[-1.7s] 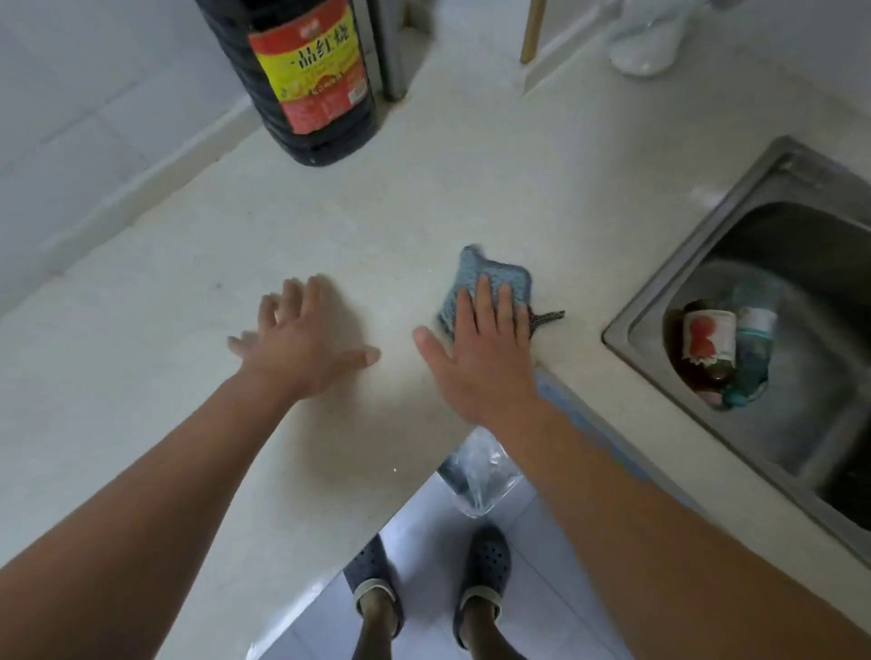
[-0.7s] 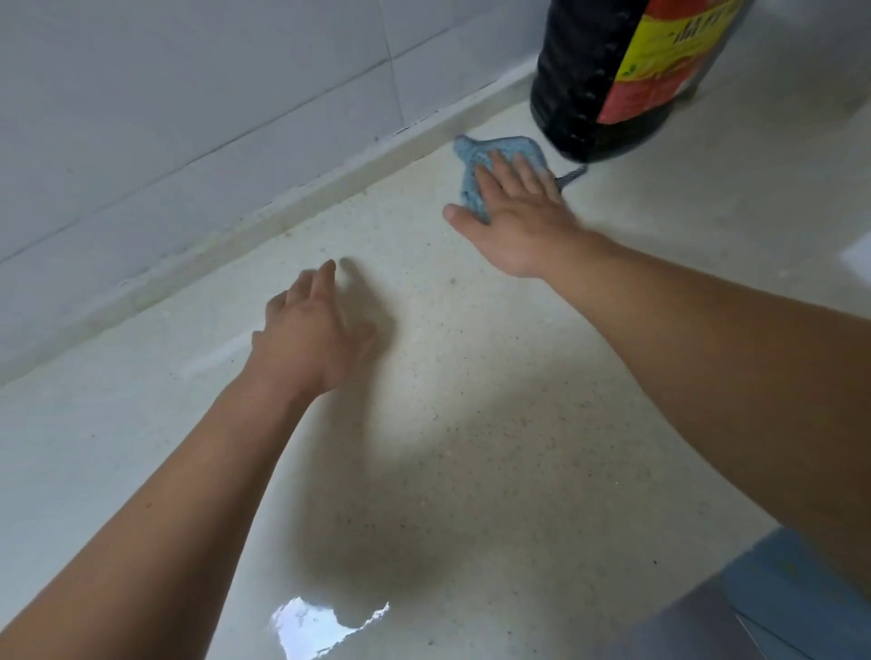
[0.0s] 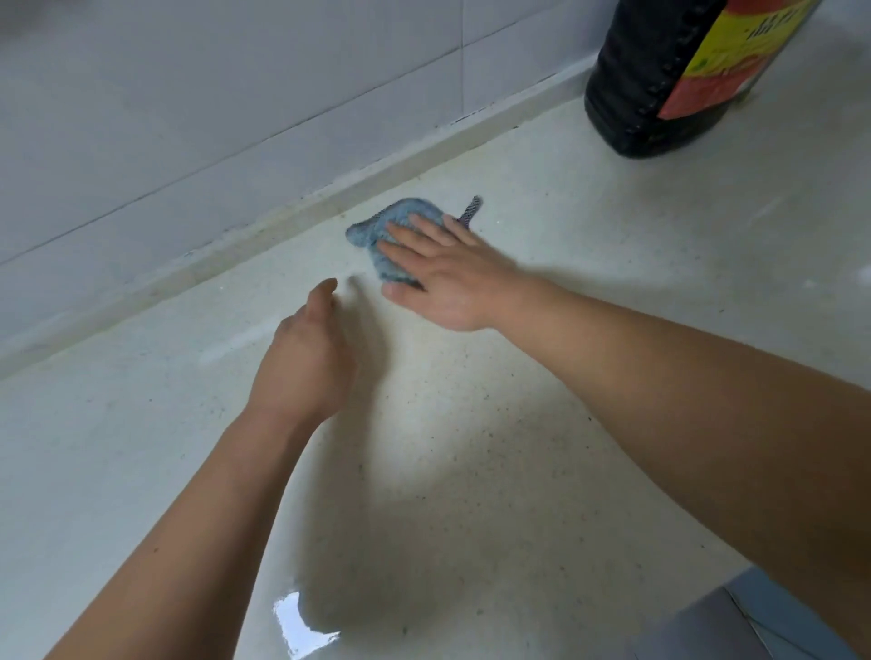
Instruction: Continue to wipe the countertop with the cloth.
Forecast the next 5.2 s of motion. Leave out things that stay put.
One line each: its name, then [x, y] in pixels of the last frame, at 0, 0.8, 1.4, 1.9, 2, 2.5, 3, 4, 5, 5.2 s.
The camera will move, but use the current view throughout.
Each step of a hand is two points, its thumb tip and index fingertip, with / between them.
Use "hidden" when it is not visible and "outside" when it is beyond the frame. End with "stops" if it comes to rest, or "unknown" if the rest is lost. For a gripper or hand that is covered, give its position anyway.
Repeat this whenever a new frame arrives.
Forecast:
blue cleaning cloth: [406, 240] [503, 358] [699, 373] [712, 488] [653, 533] [457, 602] [391, 567] [439, 260] [223, 347] [229, 358]
left hand: [329, 341]/[327, 281] [491, 463]/[389, 352] [554, 473]/[478, 376] [575, 532]/[501, 424] [576, 532]/[500, 424] [410, 534]/[345, 452] [310, 480]/[282, 421] [270, 405]/[218, 358] [165, 505]/[101, 456] [127, 540]/[68, 492]
right hand: [384, 278]/[384, 228] [478, 413]/[473, 343] [666, 405]/[670, 347] [685, 527]/[685, 455] [633, 587]/[616, 506] outside/[422, 583] [384, 617]/[374, 537] [414, 288]/[429, 241] [194, 397]/[212, 335] [206, 396]/[233, 336]

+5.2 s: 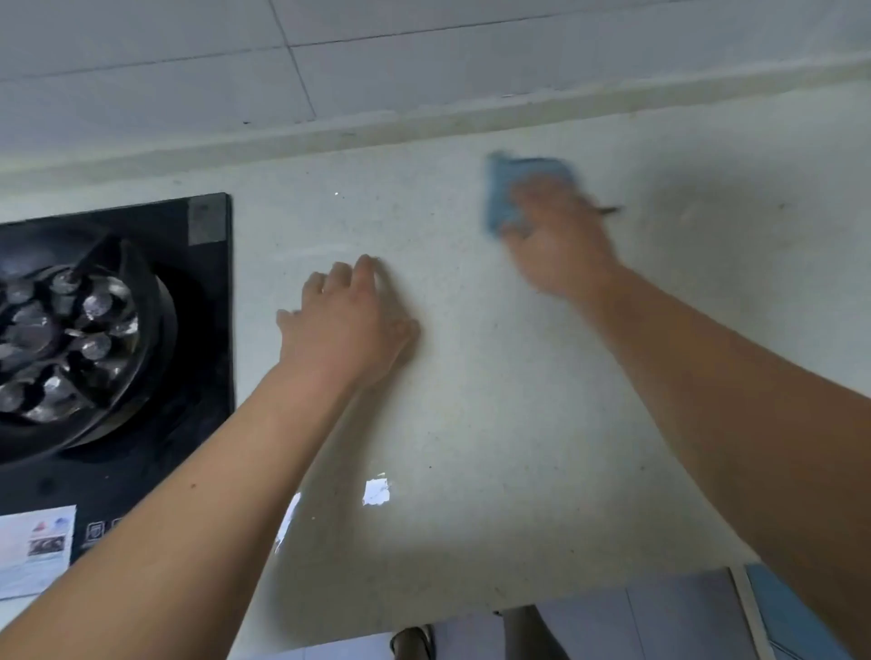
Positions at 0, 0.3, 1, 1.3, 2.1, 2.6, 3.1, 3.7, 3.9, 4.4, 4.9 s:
blue cleaning cloth: [531, 195] [436, 322] [598, 395] [730, 443] [494, 488] [569, 374] [430, 212] [343, 193] [252, 315] [263, 479] [325, 551]
left hand: [409, 316]/[364, 259] [385, 354]/[349, 293] [424, 466]/[384, 385] [422, 470]/[383, 398] [312, 484]/[299, 438] [315, 433]/[307, 378] [353, 388]/[300, 322] [269, 402]/[198, 337] [211, 418]/[175, 351] [185, 506]/[187, 438] [130, 624]/[146, 543]
right hand: [512, 217]/[523, 182] [439, 370]/[427, 317] [543, 433]/[584, 374] [662, 459]/[725, 421] [439, 539]/[501, 464] [505, 376]/[537, 345] [385, 246]/[399, 201] [310, 226]/[318, 180] [243, 378]/[227, 324] [258, 551]/[253, 479] [310, 619]/[313, 541]

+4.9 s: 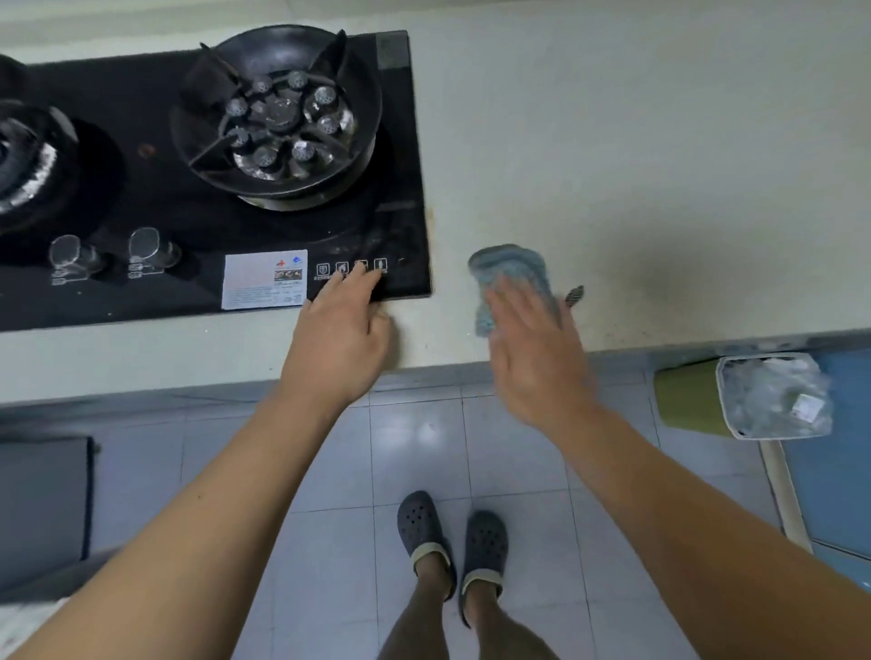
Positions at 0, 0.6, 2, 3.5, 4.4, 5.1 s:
blue cleaning cloth: [512, 286] [376, 326] outside outside outside outside
left hand: [373, 314]/[374, 268] [244, 349]/[254, 311] outside outside outside outside
right hand: [501, 332]/[495, 287] [328, 393]/[346, 327] outside outside outside outside

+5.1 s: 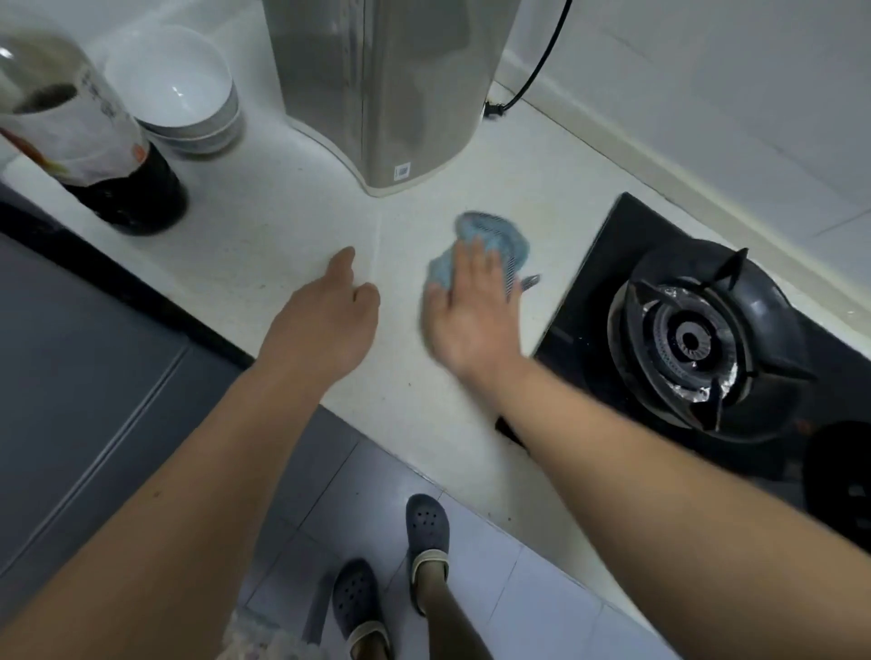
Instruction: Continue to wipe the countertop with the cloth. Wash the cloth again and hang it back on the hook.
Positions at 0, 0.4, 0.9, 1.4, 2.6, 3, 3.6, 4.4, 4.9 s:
blue cleaning cloth: [482, 253] [414, 370] [549, 522] outside hidden hidden hidden hidden outside
left hand: [361, 280]/[348, 243] [372, 359]/[376, 341] [520, 517]/[542, 489] outside unknown
right hand: [441, 280]/[467, 242] [362, 435]/[391, 368] [521, 569]/[530, 491] outside unknown

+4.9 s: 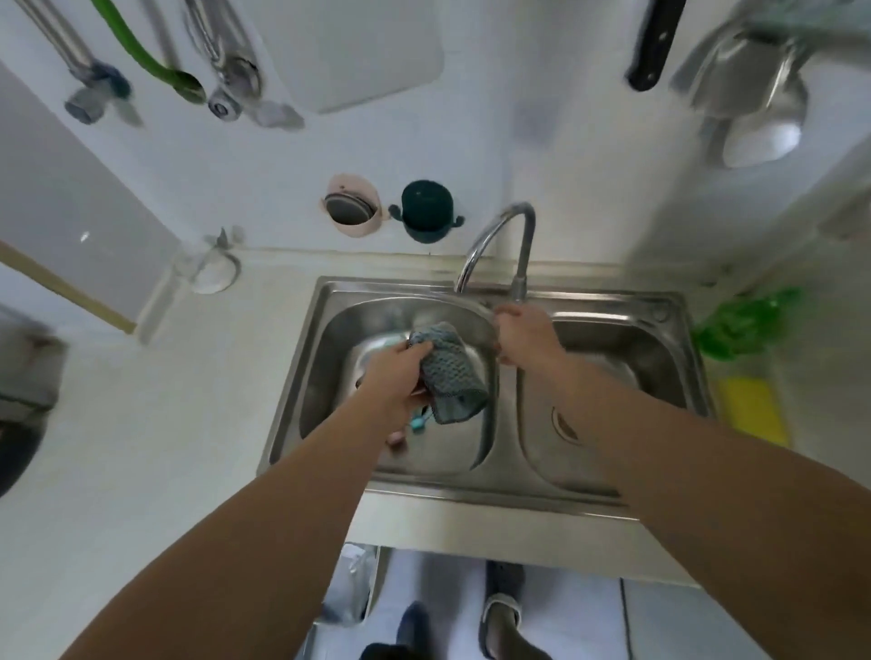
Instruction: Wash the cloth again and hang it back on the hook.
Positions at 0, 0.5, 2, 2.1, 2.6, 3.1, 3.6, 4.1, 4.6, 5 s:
blue cleaning cloth: [448, 373] [450, 345] [447, 357] [442, 358] [443, 363] [449, 363] [450, 367] [449, 358] [433, 372] [423, 376]
left hand: [432, 350]/[431, 349] [436, 313]/[436, 331] [443, 356]/[449, 351] [444, 357]/[447, 357] [436, 355]/[440, 358] [443, 346]/[450, 355] [439, 358]/[451, 357] [440, 342]/[455, 344] [417, 335]/[426, 339] [417, 346]/[430, 355]
right hand: [499, 317]/[484, 315] [474, 302]/[468, 316] [450, 332]/[448, 342] [441, 333]/[445, 349] [451, 345]/[450, 349] [448, 355]/[447, 350] [470, 331]/[467, 343] [459, 308]/[453, 322] [434, 344]/[423, 356] [425, 347]/[411, 361]

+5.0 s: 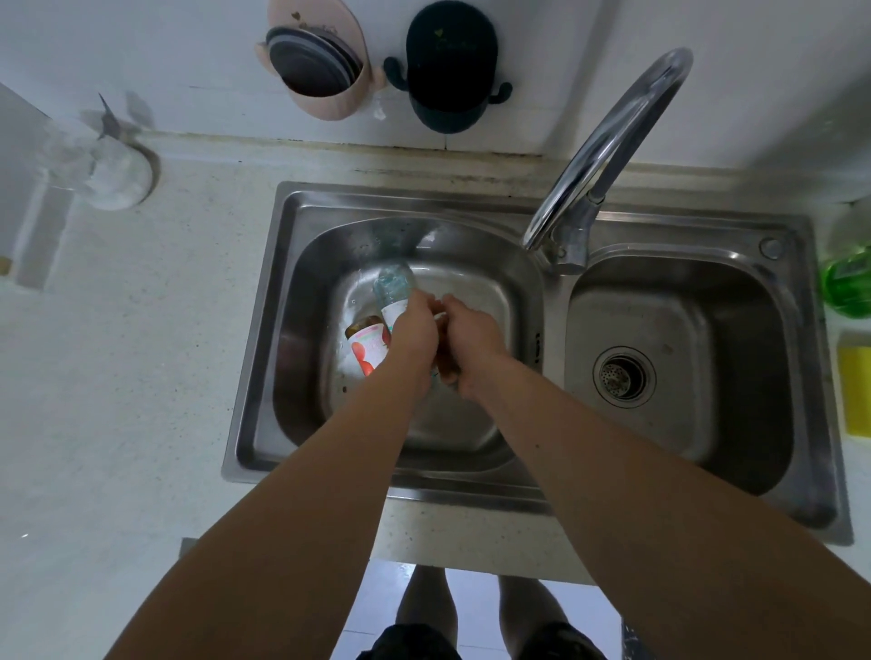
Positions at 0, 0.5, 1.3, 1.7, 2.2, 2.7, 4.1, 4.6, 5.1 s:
blue cleaning cloth: [442, 343] [452, 338] [480, 314] [484, 326] [467, 324] [483, 325] [472, 347] [459, 351] [437, 357]
left hand: [433, 299]/[452, 311] [456, 293]/[473, 308] [478, 288]/[487, 296] [471, 292]/[473, 316] [464, 299]/[488, 303] [482, 284]/[500, 308] [480, 314]/[476, 287] [387, 277]/[406, 299] [393, 300]/[411, 313]
right hand: [446, 301]/[425, 321] [454, 302]/[437, 300] [521, 234]/[495, 268] [496, 293]/[488, 320] [475, 301]/[468, 316] [519, 265]/[510, 285] [459, 312]/[447, 313] [444, 295]/[441, 336] [436, 328]/[429, 340]

